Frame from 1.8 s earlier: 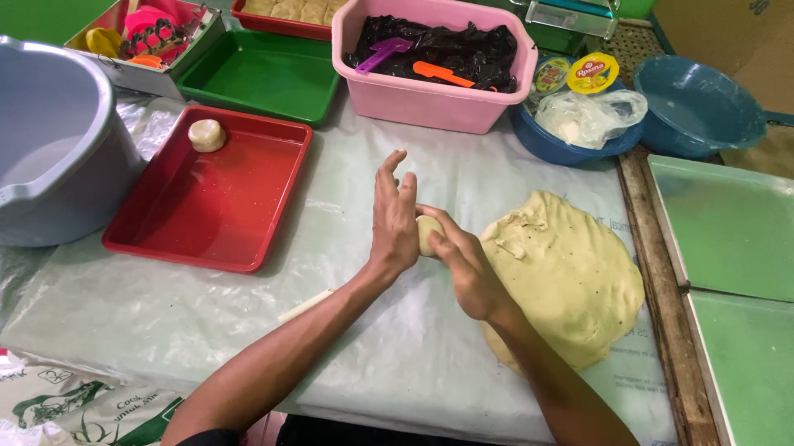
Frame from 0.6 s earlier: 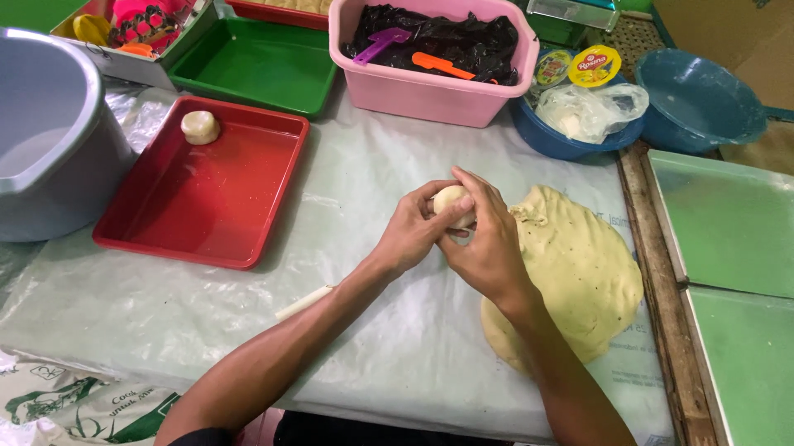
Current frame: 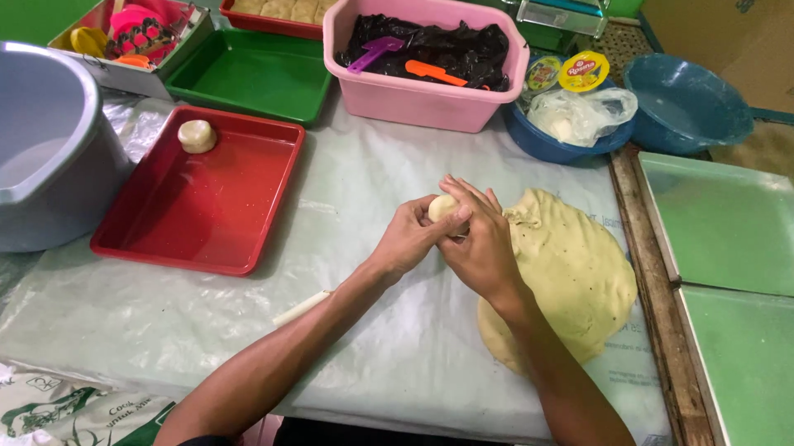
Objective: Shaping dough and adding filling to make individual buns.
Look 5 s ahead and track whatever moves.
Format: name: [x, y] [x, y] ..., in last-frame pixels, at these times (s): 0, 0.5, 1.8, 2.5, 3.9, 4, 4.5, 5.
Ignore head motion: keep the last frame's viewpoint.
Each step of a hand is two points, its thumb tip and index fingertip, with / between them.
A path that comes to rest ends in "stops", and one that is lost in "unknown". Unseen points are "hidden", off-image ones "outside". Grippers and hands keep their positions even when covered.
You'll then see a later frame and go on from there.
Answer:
left hand: [469, 213]/[465, 212] [467, 213]/[464, 218] [458, 204]/[438, 178] [466, 207]/[444, 177] [465, 209]/[445, 174] [466, 214]/[447, 172] [456, 203]/[443, 175] [476, 228]/[466, 193]
right hand: [426, 226]/[440, 188] [431, 231]/[445, 182] [426, 234]/[429, 182] [433, 230]/[439, 185] [430, 233]/[451, 196] [428, 237]/[446, 186] [422, 238]/[425, 195] [436, 225]/[443, 180]

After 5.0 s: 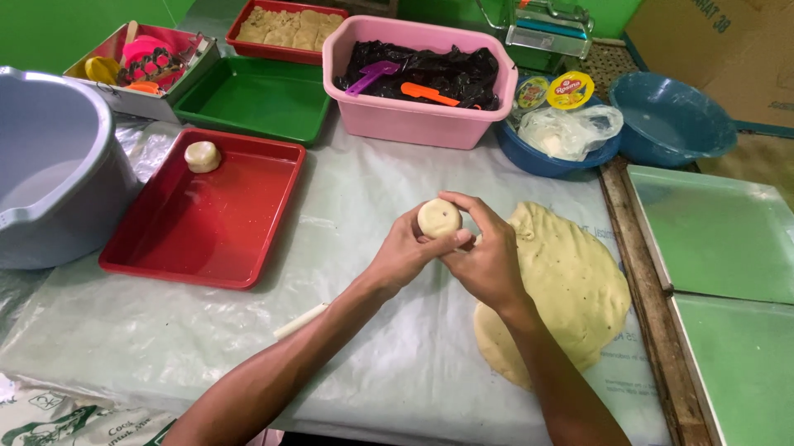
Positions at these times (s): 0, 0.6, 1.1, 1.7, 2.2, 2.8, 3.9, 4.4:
small round dough bun: [439, 219] [441, 225] [439, 233] [442, 229] [438, 223] [437, 237] [432, 231] [429, 225]
left hand: [470, 241]/[460, 207] [456, 221]/[447, 187] [459, 225]/[445, 190] [464, 237]/[460, 194] [467, 238]/[458, 212] [469, 259]/[459, 244] [468, 252]/[458, 230] [465, 243]/[455, 224]
right hand: [431, 238]/[437, 195] [422, 245]/[427, 192] [422, 251]/[424, 203] [419, 249]/[429, 201] [445, 230]/[444, 202] [435, 240]/[417, 216] [440, 239]/[423, 203] [427, 254]/[435, 190]

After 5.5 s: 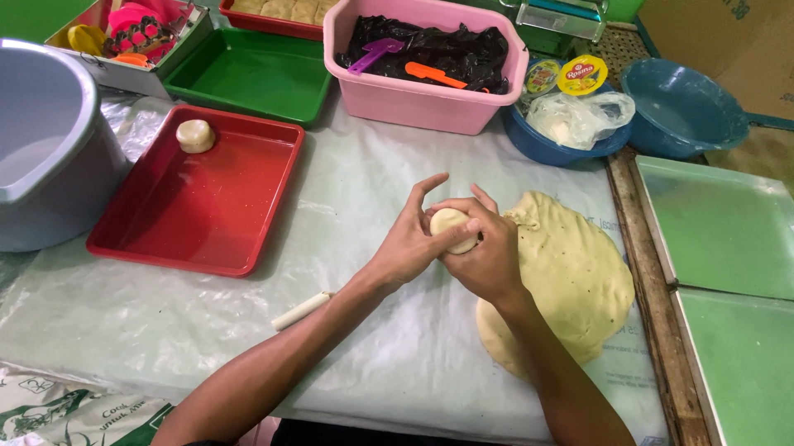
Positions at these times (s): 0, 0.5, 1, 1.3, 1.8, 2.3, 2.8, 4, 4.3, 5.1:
small round dough bun: [454, 230] [458, 232] [460, 230] [452, 217] [439, 211] [430, 222] [433, 223] [424, 209] [442, 215] [448, 228]
left hand: [471, 229]/[443, 176] [468, 227]/[444, 186] [467, 231]/[445, 182] [466, 221]/[450, 183] [473, 230]/[462, 195] [468, 239]/[450, 228] [468, 243]/[453, 226] [441, 191]/[443, 198] [466, 210]/[440, 186] [462, 223]/[443, 183]
right hand: [428, 230]/[436, 210] [427, 232]/[437, 215] [428, 232]/[439, 211] [433, 236]/[441, 181] [430, 233]/[440, 184] [424, 232]/[412, 204] [436, 234]/[416, 192] [422, 239]/[455, 167] [425, 232]/[436, 193] [421, 238]/[429, 212]

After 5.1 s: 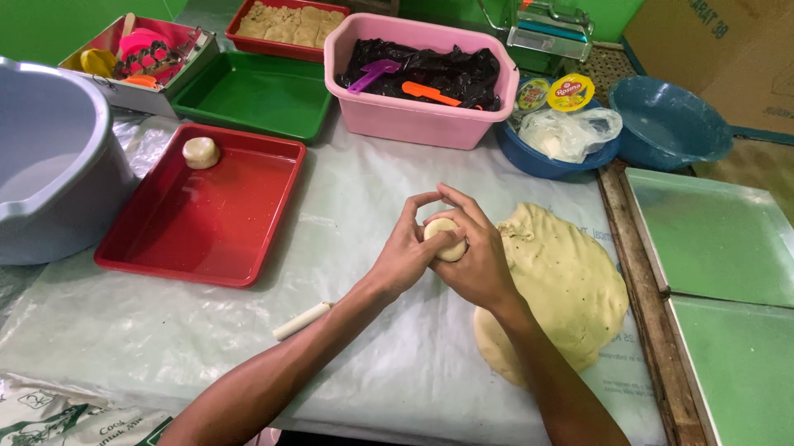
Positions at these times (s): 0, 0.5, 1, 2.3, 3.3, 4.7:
left hand: [457, 234]/[439, 196] [455, 222]/[439, 194] [474, 248]/[457, 221] [467, 257]/[458, 241] [453, 216]/[472, 224] [466, 232]/[456, 216]
right hand: [417, 249]/[425, 224] [414, 251]/[426, 214] [424, 237]/[445, 211] [429, 234]/[420, 205] [432, 230]/[435, 203] [441, 228]/[441, 202]

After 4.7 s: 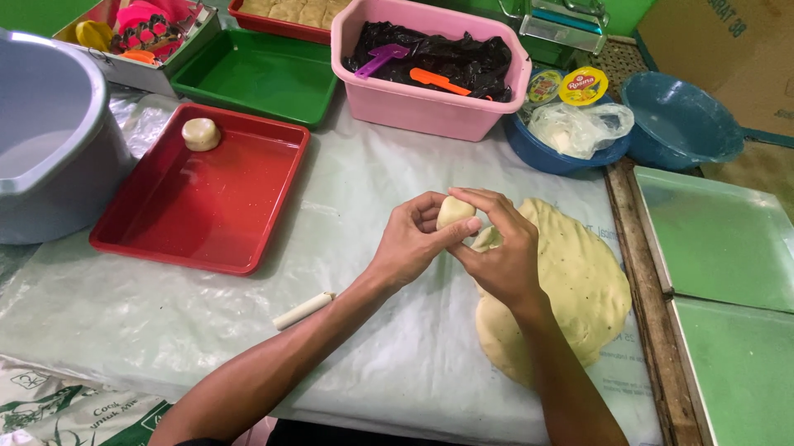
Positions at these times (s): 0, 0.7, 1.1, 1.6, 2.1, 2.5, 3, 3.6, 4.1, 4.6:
small round dough bun: [455, 216] [446, 225] [446, 229] [441, 225] stops
left hand: [477, 225]/[467, 208] [485, 243]/[469, 229] [479, 254]/[467, 236] [477, 248]/[465, 227] stops
right hand: [452, 220]/[453, 194] [454, 222]/[450, 208] [441, 222]/[429, 210] [442, 227]/[433, 196] [435, 232]/[432, 203] [435, 233]/[426, 211] [439, 229]/[427, 203] [440, 233]/[428, 202] [439, 234]/[423, 207] [442, 229]/[429, 200]

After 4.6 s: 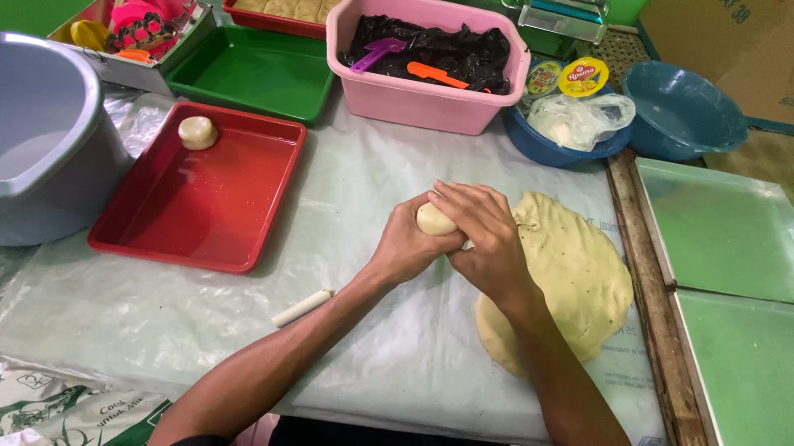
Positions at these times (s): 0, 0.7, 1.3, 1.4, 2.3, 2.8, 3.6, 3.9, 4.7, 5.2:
small round dough bun: [437, 218] [424, 203] [453, 224] [455, 229] [448, 212] [440, 218] stops
left hand: [473, 238]/[459, 221] [442, 190]/[441, 192] [471, 218]/[441, 181] [470, 224]/[442, 177] [479, 238]/[464, 194] [474, 245]/[460, 225] [466, 246]/[452, 236] [465, 243]/[453, 235] [471, 239]/[457, 226] [473, 237]/[456, 222]
right hand: [440, 222]/[426, 193] [421, 233]/[455, 164] [429, 225]/[446, 203] [423, 233]/[441, 192] [432, 229]/[443, 184] [457, 222]/[435, 198] [433, 227]/[419, 205] [428, 229]/[418, 208] [440, 221]/[421, 195] [441, 224]/[426, 191]

